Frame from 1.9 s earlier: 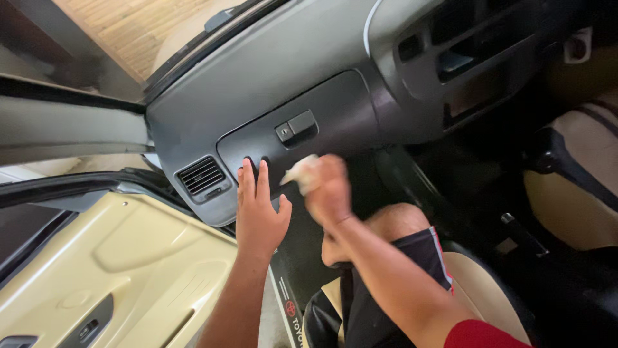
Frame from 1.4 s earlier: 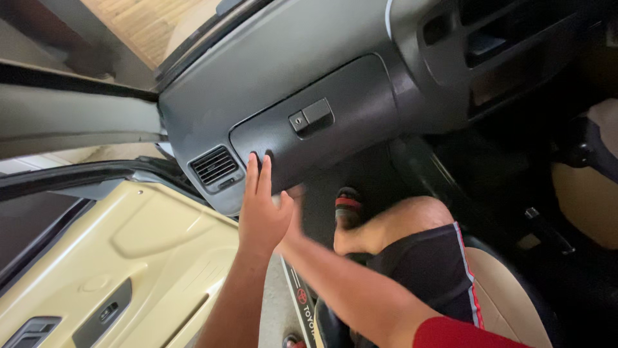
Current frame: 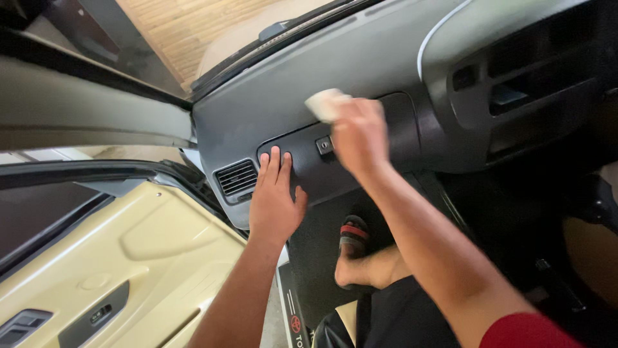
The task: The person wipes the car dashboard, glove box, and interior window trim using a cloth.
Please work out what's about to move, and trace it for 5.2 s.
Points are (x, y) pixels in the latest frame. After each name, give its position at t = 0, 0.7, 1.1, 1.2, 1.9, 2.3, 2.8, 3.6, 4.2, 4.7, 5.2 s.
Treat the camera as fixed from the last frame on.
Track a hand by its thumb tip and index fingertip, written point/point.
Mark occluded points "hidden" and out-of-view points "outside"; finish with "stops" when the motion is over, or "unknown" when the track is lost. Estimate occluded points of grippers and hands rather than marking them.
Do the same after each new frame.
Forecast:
cream cleaning cloth: (326, 104) (256, 106) (379, 39) (364, 42) (313, 132) (339, 152) (330, 210) (299, 19) outside (265, 47) (362, 16)
left hand: (298, 190)/(285, 155) (309, 194)/(292, 159) (312, 194)/(293, 158) (313, 194)/(292, 158) (280, 158)/(281, 155) (342, 145)/(313, 115) (297, 154)/(298, 153) (297, 169)/(282, 148) (301, 183)/(290, 159) (305, 182)/(288, 144) (309, 184)/(285, 144)
right hand: (340, 118)/(332, 103) (270, 130)/(273, 125) (385, 41)/(388, 38) (375, 38)/(382, 39) (320, 110)/(326, 105) (338, 116)/(331, 109) (336, 213)/(326, 208) (202, 5)/outside outside (242, 74)/(241, 61) (325, 40)/(329, 43)

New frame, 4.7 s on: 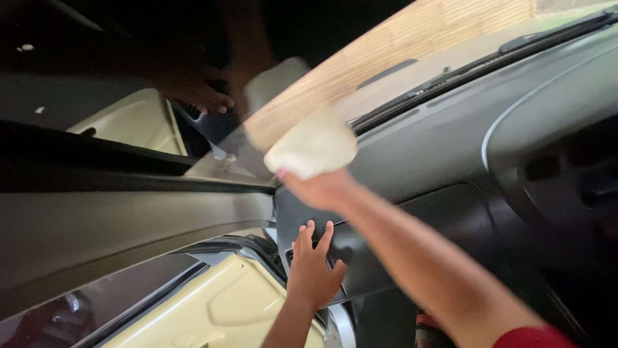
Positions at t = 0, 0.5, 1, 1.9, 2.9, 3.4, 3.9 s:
cream cleaning cloth: (313, 147) (407, 112) (350, 144) (312, 167) (145, 172) (272, 187) (252, 173)
right hand: (291, 170)/(292, 157) (370, 132)/(375, 133) (374, 126)/(373, 125) (326, 158)/(328, 157) (168, 193)/(142, 164) (263, 195)/(261, 191) (247, 196)/(259, 193)

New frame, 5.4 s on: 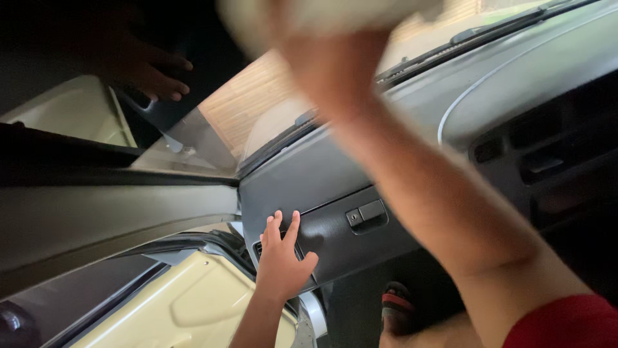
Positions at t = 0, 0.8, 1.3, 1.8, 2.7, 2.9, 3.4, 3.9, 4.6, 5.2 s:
cream cleaning cloth: (333, 14) (384, 8) (431, 2) (66, 153) (208, 161) (222, 156) (332, 89) (297, 142) (276, 150) (418, 59)
left hand: (310, 255)/(294, 213) (307, 259)/(291, 217) (311, 259)/(294, 216) (296, 251)/(284, 228) (223, 185)/(185, 160) (220, 175)/(199, 147) (324, 217)/(310, 192) (318, 216)/(310, 189) (317, 218)/(310, 190) (314, 227)/(307, 195)
right hand: (274, 9)/(305, 8) (248, 28)/(261, 26) outside (70, 200)/(57, 181) (226, 209)/(205, 182) (265, 201)/(243, 170) (313, 93)/(327, 88) (304, 136)/(298, 133) (282, 136)/(277, 130) (408, 56)/(413, 49)

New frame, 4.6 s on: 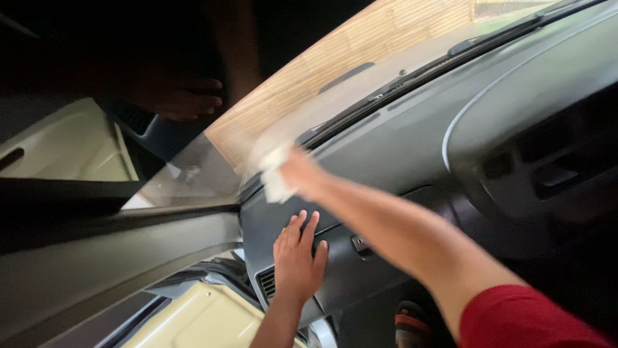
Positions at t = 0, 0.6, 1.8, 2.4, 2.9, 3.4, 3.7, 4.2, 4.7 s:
cream cleaning cloth: (276, 174) (419, 70) (395, 91) outside (392, 99) (390, 9) (393, 57) (360, 108) (304, 63)
left hand: (323, 245)/(313, 216) (320, 255)/(311, 221) (330, 261)/(316, 220) (329, 270)/(315, 231) (331, 266)/(317, 222) (333, 266)/(318, 222) (333, 267)/(316, 224) (334, 263)/(318, 218) (335, 253)/(327, 229)
right hand: (281, 159)/(276, 153) (409, 68)/(414, 59) (398, 85)/(394, 85) outside (399, 87)/(390, 86) (348, 30)/outside (337, 74)/(345, 57) (354, 106)/(345, 105) (255, 94)/(269, 59)

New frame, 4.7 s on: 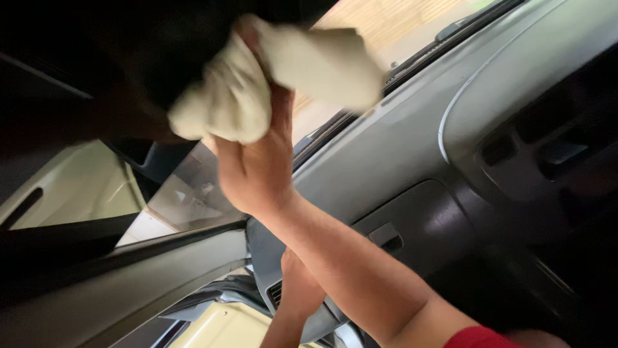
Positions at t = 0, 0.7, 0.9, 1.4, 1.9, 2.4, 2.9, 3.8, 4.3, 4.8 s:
cream cleaning cloth: (261, 82) (290, 138) (137, 159) (191, 220) (243, 206) (203, 246) outside (348, 59) (252, 169) (321, 132)
left hand: (335, 257)/(326, 233) (313, 263)/(314, 231) (322, 268)/(310, 236) outside outside outside outside (299, 331)/(306, 320) (296, 276)/(292, 257) (300, 251)/(297, 229)
right hand: (218, 121)/(224, 86) (272, 148)/(267, 147) (167, 196)/(171, 163) (160, 242)/(161, 222) (250, 189)/(239, 193) (201, 254)/(202, 233) outside (318, 90)/(347, 58) (268, 173)/(264, 145) (322, 150)/(329, 135)

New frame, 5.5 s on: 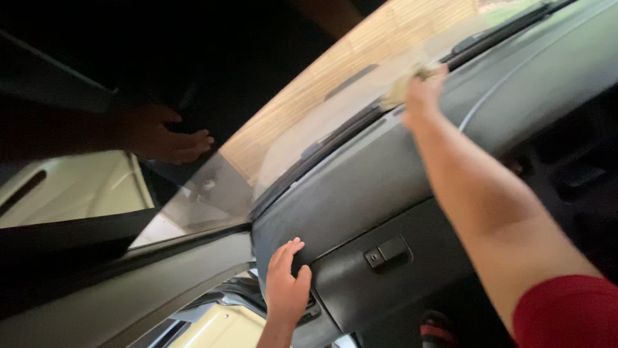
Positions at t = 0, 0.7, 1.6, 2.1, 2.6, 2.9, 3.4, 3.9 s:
cream cleaning cloth: (408, 85) (304, 140) (294, 95) (36, 261) (151, 131) outside (241, 238) (315, 323)
left hand: (301, 268)/(301, 245) (302, 269)/(298, 247) (303, 276)/(298, 252) (318, 299)/(311, 275) (304, 323)/(293, 288) (309, 341)/(294, 302) (307, 339)/(297, 310) (313, 345)/(302, 324)
right hand: (415, 112)/(443, 111) (300, 137)/(337, 105) (288, 125)/(303, 92) (86, 282)/(62, 228) (159, 154)/(204, 128) (8, 345)/outside (246, 251)/(234, 226) (328, 343)/(318, 298)

